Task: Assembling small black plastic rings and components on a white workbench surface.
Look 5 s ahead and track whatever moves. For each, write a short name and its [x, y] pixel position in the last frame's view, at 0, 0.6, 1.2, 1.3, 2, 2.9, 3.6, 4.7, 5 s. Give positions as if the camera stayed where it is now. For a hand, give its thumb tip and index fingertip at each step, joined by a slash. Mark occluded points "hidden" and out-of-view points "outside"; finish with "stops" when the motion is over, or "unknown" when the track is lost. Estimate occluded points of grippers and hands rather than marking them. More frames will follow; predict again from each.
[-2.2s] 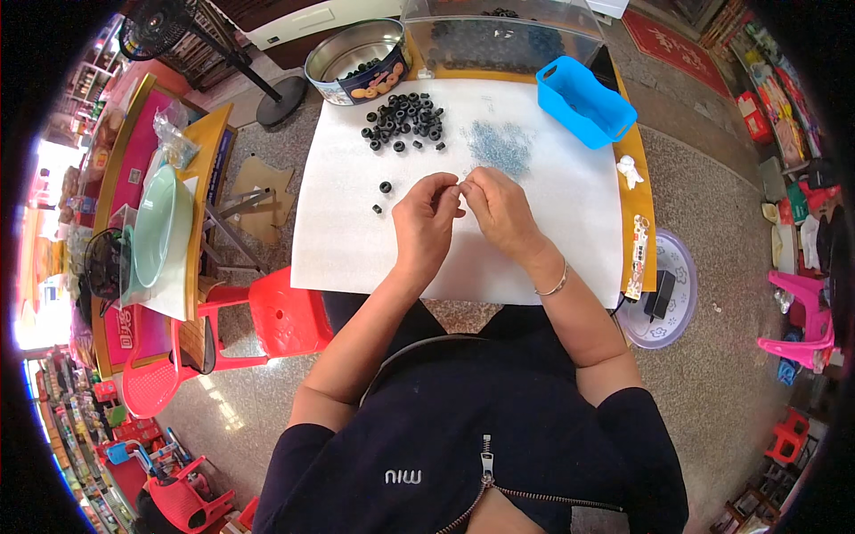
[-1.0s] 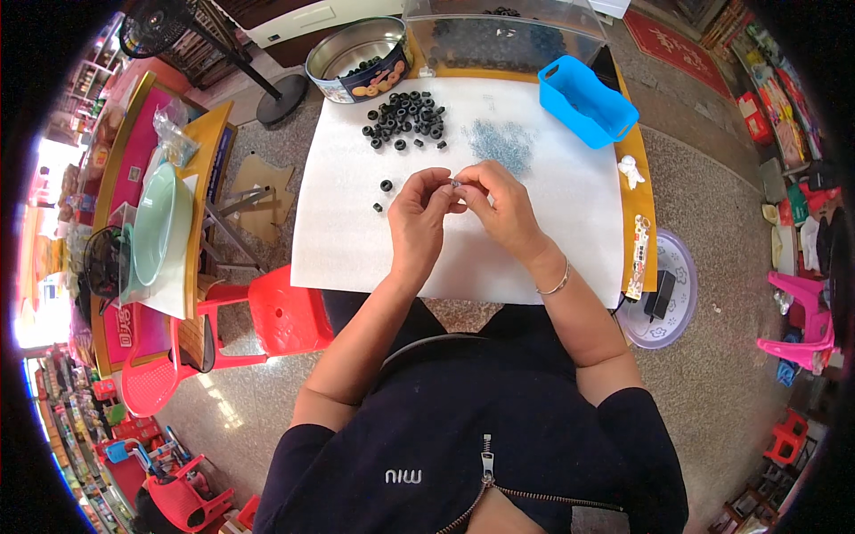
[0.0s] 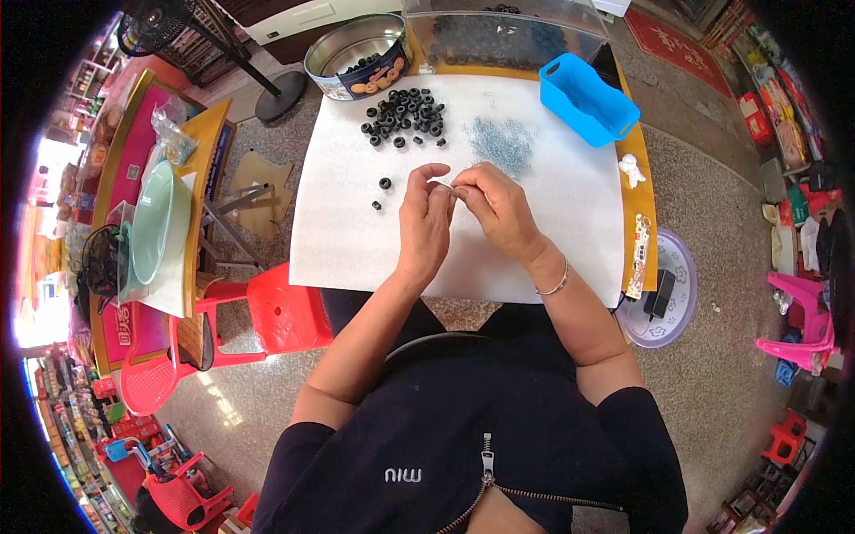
left hand: [441, 187]/[444, 174] [452, 184]/[457, 179] [444, 186]/[456, 199] [444, 186]/[456, 198] [441, 184]/[452, 197] [422, 173]/[428, 165] [442, 197]/[442, 188] [486, 184]/[493, 173] [480, 192]/[487, 183]
right hand: [462, 190]/[460, 187] [466, 186]/[465, 184] [464, 190]/[460, 186] [464, 189]/[460, 185] [465, 185]/[460, 181] [465, 203]/[461, 203] [510, 153]/[508, 153] stops

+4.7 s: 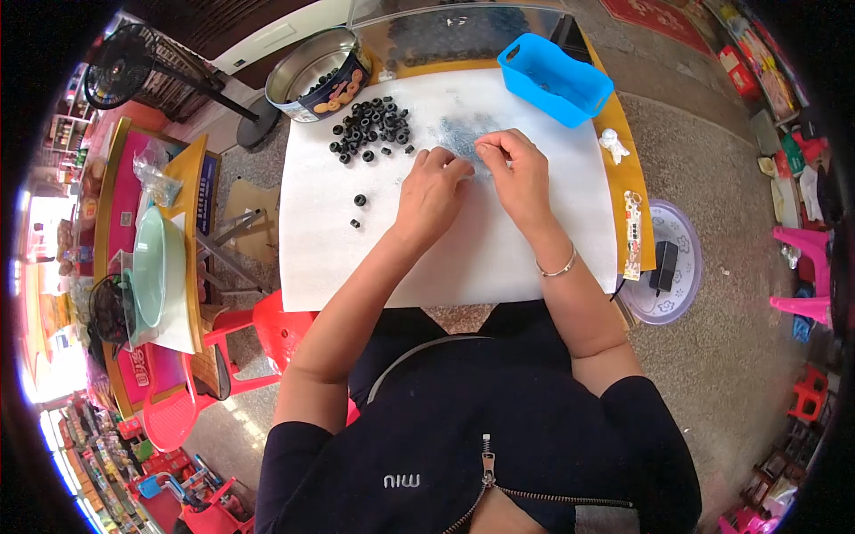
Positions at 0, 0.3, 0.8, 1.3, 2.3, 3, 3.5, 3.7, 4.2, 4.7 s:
black plastic ring: [359, 200] [359, 200] [359, 200] [359, 200] [359, 200] [359, 200] [368, 193] [354, 189] [376, 222] [378, 233]
left hand: [462, 183]/[468, 172] [457, 194]/[462, 182] [462, 202]/[466, 194] [473, 205]/[478, 193] [425, 236]/[430, 223] [355, 222]/[353, 213] [371, 193]/[369, 185] [358, 187]/[357, 177] [373, 221]/[384, 207] [377, 232]/[390, 219]
right hand: [482, 145]/[480, 146] [482, 145]/[480, 146] [485, 143]/[483, 144] [486, 143]/[485, 141] [485, 141]/[485, 141] [496, 138]/[495, 137] [488, 141]/[488, 139] [474, 148]/[475, 143] [422, 206]/[416, 204] [402, 207]/[398, 203]

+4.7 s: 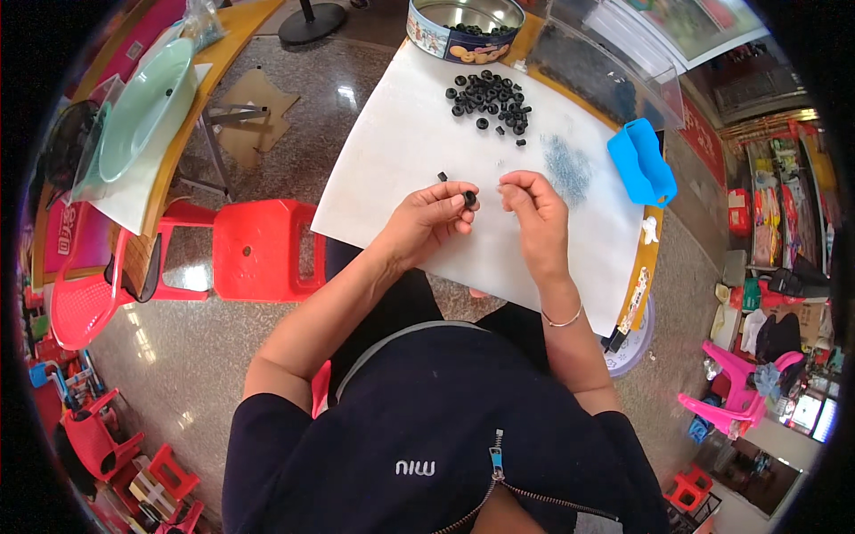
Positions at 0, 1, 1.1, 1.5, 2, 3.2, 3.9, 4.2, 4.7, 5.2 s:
black plastic ring: [469, 199] [477, 231] [479, 245] [476, 248] [484, 203] [510, 202] [530, 190] [538, 185] [552, 177] hidden
small black plastic cylinder: [442, 176] [442, 176] [442, 176] [467, 183] [506, 194] hidden hidden hidden hidden hidden
left hand: [461, 197]/[475, 191] [468, 226]/[485, 224] [470, 242]/[486, 241] [468, 242]/[485, 243] [473, 198]/[486, 196] [495, 204]/[505, 202] [503, 220]/[513, 217] [496, 227]/[506, 227] [502, 207]/[507, 202] [454, 166]/[469, 165]
right hand: [506, 190]/[500, 183] [498, 189]/[495, 177] [482, 179]/[479, 170] [451, 179]/[447, 170] [509, 202]/[505, 186] [524, 211]/[526, 199] [513, 234]/[512, 210] [508, 241]/[503, 217] [548, 190]/[548, 174] [559, 104]/[560, 97]

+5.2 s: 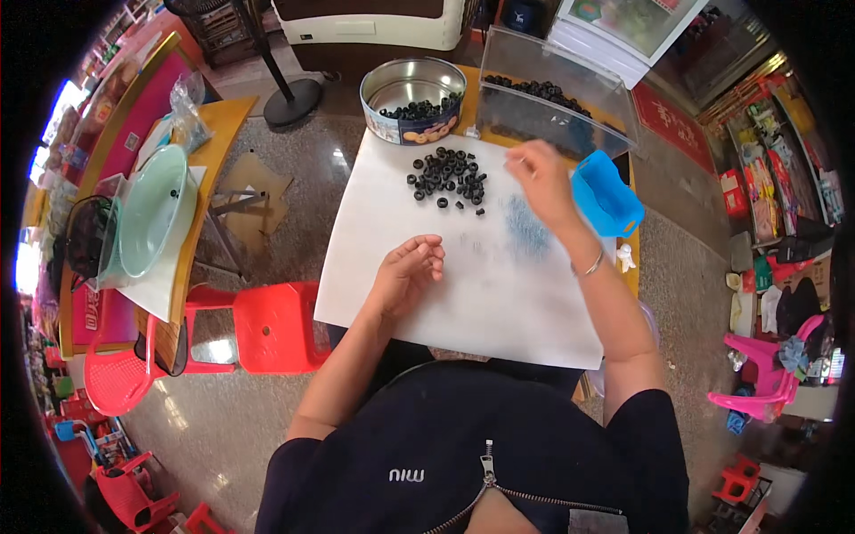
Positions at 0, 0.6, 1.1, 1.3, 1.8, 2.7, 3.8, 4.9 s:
black plastic ring: [442, 203] [446, 211] [439, 264] [440, 274] [434, 283] [441, 284] [445, 290] [451, 291]
left hand: [426, 245]/[439, 240] [421, 239]/[438, 237] [398, 249]/[417, 244] [276, 491]/[267, 499] outside [255, 246]/[309, 174] [503, 525]/[502, 511] [513, 514]/[526, 502]
right hand: [510, 165]/[511, 157] [448, 216]/[443, 207] [442, 272]/[441, 261] [441, 283]/[441, 270] [438, 292]/[436, 278] [444, 292]/[443, 278] [447, 299]/[446, 283] [455, 299]/[453, 283]

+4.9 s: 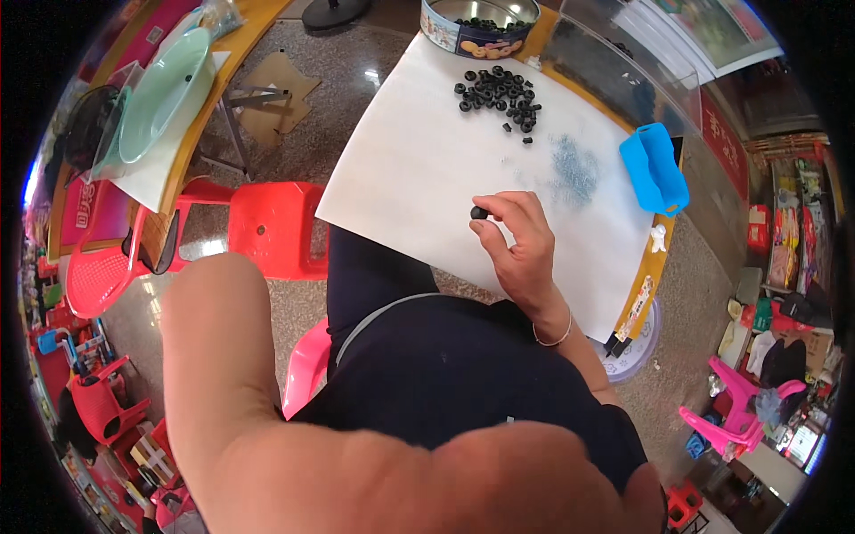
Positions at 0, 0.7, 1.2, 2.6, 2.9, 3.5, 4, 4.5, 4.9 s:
black plastic ring: [478, 214] [486, 215] [489, 211] [467, 168] [466, 168] [469, 170] stops
small black plastic cylinder: [508, 127] [508, 127] [508, 127] [508, 127] [508, 127] [508, 127] [499, 142] [488, 160] [480, 166]
left hand: [537, 504]/[563, 493] [460, 199]/[464, 195] [482, 216]/[493, 205] [458, 164]/[473, 160] stops
right hand: [480, 224]/[482, 205] [490, 226]/[485, 208] [504, 219]/[504, 211] [511, 155]/[509, 153] [483, 165]/[480, 160] [523, 140]/[526, 136] [514, 134]/[510, 132] [497, 164]/[490, 155] [486, 172]/[482, 160]

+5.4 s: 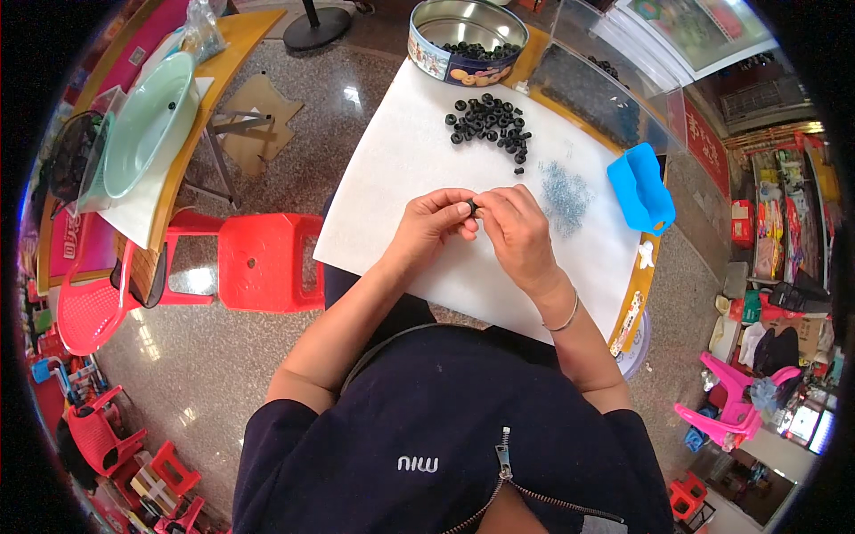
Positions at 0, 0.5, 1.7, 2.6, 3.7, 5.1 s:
black plastic ring: [473, 207] [472, 210] hidden [625, 60] hidden hidden
black plastic ring: hidden hidden hidden hidden [521, 146] [464, 199]
left hand: [465, 205]/[476, 200] [466, 207]/[478, 201] [463, 201]/[474, 206] [438, 178]/[468, 188] [456, 189]/[474, 191] [456, 198]/[468, 191]
right hand: [488, 214]/[480, 199] [487, 214]/[480, 201] [480, 222]/[479, 204] [630, 69]/[635, 65] [515, 160]/[520, 150] [510, 252]/[507, 241]

